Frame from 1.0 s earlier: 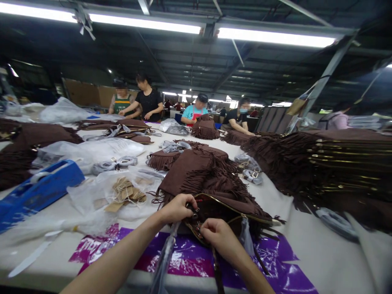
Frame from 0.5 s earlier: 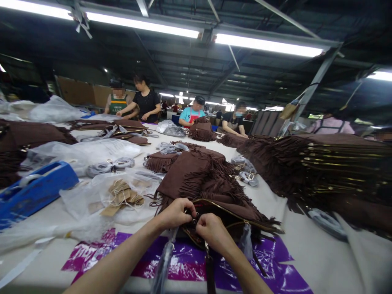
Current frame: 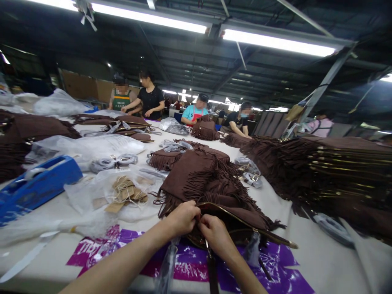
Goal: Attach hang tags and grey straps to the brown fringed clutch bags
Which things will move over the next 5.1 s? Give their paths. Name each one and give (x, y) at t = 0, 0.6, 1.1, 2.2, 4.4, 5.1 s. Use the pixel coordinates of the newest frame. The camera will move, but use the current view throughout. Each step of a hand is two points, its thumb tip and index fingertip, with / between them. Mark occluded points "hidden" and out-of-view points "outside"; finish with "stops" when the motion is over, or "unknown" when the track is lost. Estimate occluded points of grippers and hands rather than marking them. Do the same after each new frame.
brown fringed clutch bag: (227, 217) (233, 221) (227, 232) (227, 238) (232, 235) (227, 223)
coiled grey wrapped strap: (213, 278) (209, 278) (206, 290) outside hidden (222, 251)
left hand: (192, 221)/(198, 224) (197, 224)/(203, 227) (200, 252)/(203, 261) (203, 263)/(210, 261) (194, 234)/(197, 243) (189, 231)/(193, 240)
right hand: (202, 224)/(200, 232) (208, 236)/(208, 237) (211, 255)/(207, 249) (213, 264)/(210, 273) unknown

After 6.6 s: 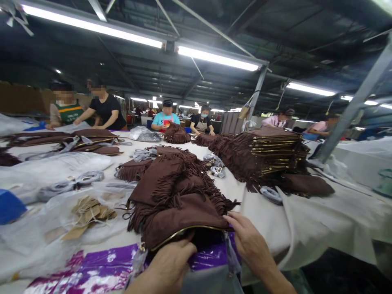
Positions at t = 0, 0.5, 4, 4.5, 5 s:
brown fringed clutch bag: (186, 219) (178, 220) (183, 199) (178, 208) (193, 206)
coiled grey wrapped strap: (168, 249) (164, 255) hidden hidden hidden
left hand: (182, 263)/(196, 257) (228, 269)/(218, 250) (171, 203)/(173, 205) (205, 262)/(198, 247) (142, 227)/(147, 220)
right hand: (233, 232)/(220, 221) (224, 243)/(220, 243) (243, 238)/(237, 238) (216, 250)/(203, 238) unknown

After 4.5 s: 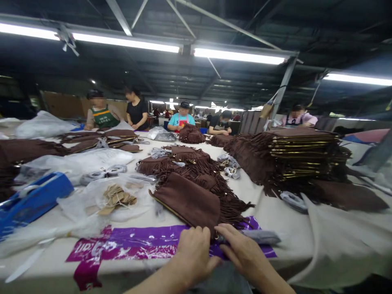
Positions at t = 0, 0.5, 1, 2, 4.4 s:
brown fringed clutch bag: (190, 202) (204, 202) (188, 197) stops
left hand: (213, 251)/(207, 238) (158, 212)/(162, 207) (108, 200)/(117, 197) (106, 202)/(115, 195) (238, 292)/(249, 275)

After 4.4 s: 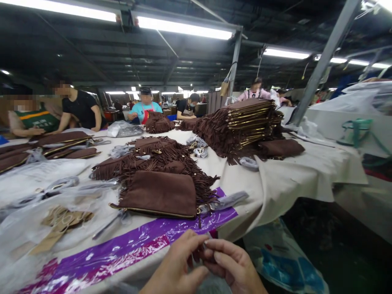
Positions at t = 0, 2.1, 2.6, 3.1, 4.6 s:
brown fringed clutch bag: (161, 194) (163, 201) (161, 206) (160, 209) (161, 211)
kraft hang tag with string: hidden hidden hidden (196, 273) (182, 253)
left hand: (204, 269)/(213, 248) (191, 251)/(195, 246) (177, 266)/(174, 265) (176, 267)/(176, 269) (175, 271)/(172, 276)

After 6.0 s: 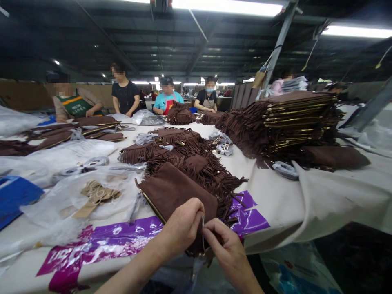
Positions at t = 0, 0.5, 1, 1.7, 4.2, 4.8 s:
brown fringed clutch bag: (178, 194) (181, 196) (180, 195) (188, 190) stops
kraft hang tag with string: (204, 237) (210, 246) (210, 243) (223, 239) hidden hidden
left hand: (199, 212)/(200, 220) (206, 236)/(207, 245) (205, 233)/(204, 243) (201, 222)/(196, 226) (67, 229)/(80, 218) (66, 230)/(79, 223)
right hand: (204, 228)/(204, 240) (210, 229)/(210, 242) (212, 232)/(210, 243) (236, 254)/(224, 234) (109, 235)/(112, 244) (95, 226)/(93, 227)

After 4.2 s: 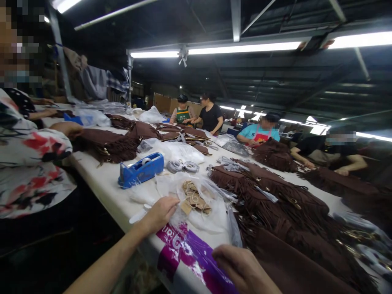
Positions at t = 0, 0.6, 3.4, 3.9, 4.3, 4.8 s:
right hand: (212, 251)/(209, 260) (189, 221)/(186, 220) outside unknown

